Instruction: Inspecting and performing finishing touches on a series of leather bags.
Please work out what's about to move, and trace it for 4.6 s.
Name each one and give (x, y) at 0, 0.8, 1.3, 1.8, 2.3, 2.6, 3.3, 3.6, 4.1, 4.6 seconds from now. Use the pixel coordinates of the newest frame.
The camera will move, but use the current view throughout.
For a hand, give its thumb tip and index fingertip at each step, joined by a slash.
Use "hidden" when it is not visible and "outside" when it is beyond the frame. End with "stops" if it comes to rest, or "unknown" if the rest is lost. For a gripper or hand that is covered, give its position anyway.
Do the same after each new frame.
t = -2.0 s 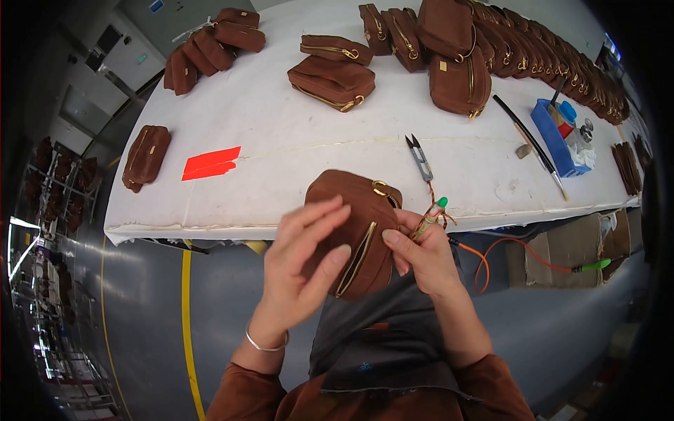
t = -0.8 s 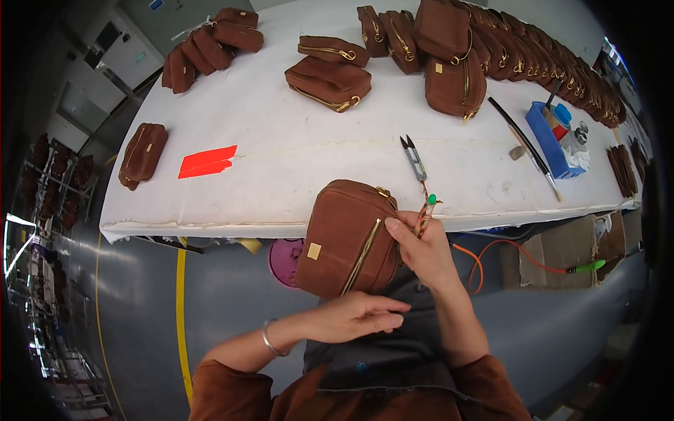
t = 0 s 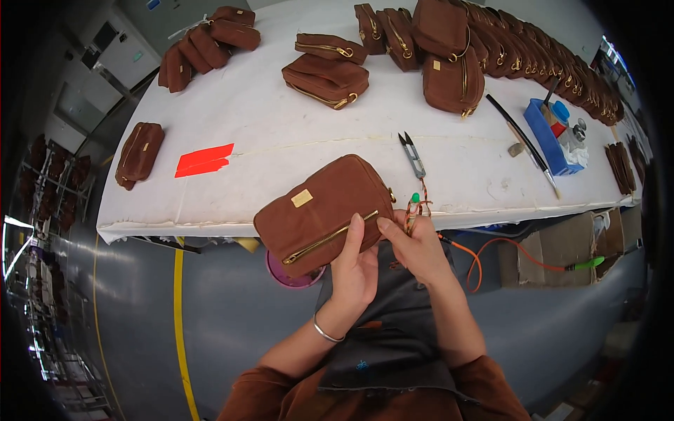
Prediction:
brown leather zip bag with gold plate: (323, 215) (330, 204) stops
awl with green-tipped handle: (412, 215) (472, 183) (432, 168) (430, 168) (406, 225) (416, 232) (428, 194) (411, 221) (429, 216) (422, 208)
left hand: (354, 219)/(357, 202) (369, 198)/(361, 183) stops
right hand: (382, 220)/(389, 240) (458, 181)/(433, 202) (405, 184)/(403, 182) (399, 189)/(398, 184) (386, 209)/(385, 200) (388, 215)/(392, 203) (398, 200)/(401, 193) (388, 206)/(390, 196) (396, 210)/(399, 202) (393, 205)/(397, 197)

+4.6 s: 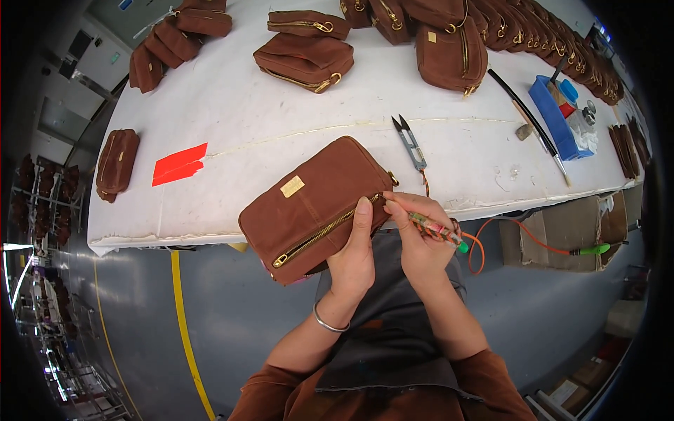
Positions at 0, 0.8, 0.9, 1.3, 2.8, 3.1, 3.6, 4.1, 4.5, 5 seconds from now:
brown leather zip bag with gold plate: (317, 214) (320, 224) (319, 226) (318, 239) (338, 266) (341, 283) (343, 291) (299, 224) (300, 242) (319, 261)
awl with green-tipped handle: (430, 226) (483, 132) stops
right hand: (391, 207)/(394, 197) (476, 153)/(486, 144) (467, 158)/(477, 146) (395, 217)/(384, 180) (374, 276)/(373, 198) (386, 271)/(387, 200) (385, 259)/(368, 216) (368, 272)/(368, 211) (356, 287)/(364, 215) (394, 267)/(383, 217)

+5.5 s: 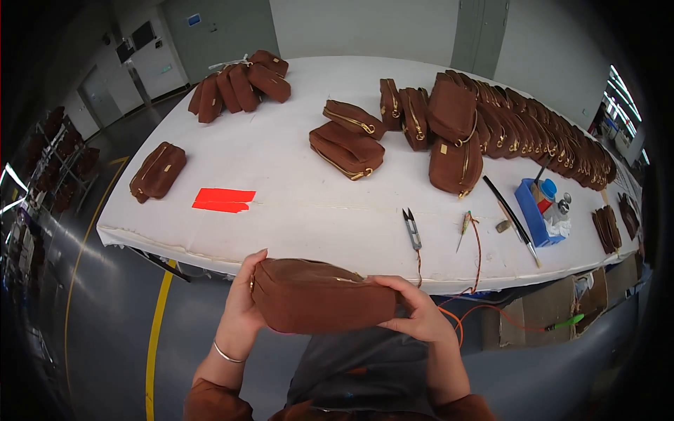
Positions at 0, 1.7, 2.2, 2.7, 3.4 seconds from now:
brown leather zip bag with gold ring: (347, 151) (347, 151) (347, 151) (347, 151) (347, 208)
brown leather zip bag with gold ring: (354, 119) (354, 119) (354, 119) (354, 119) (309, 161)
right hand: (381, 327)/(375, 281) (377, 271)/(371, 259) (373, 266)/(366, 254) (371, 257)/(368, 243) (373, 235)/(396, 223)

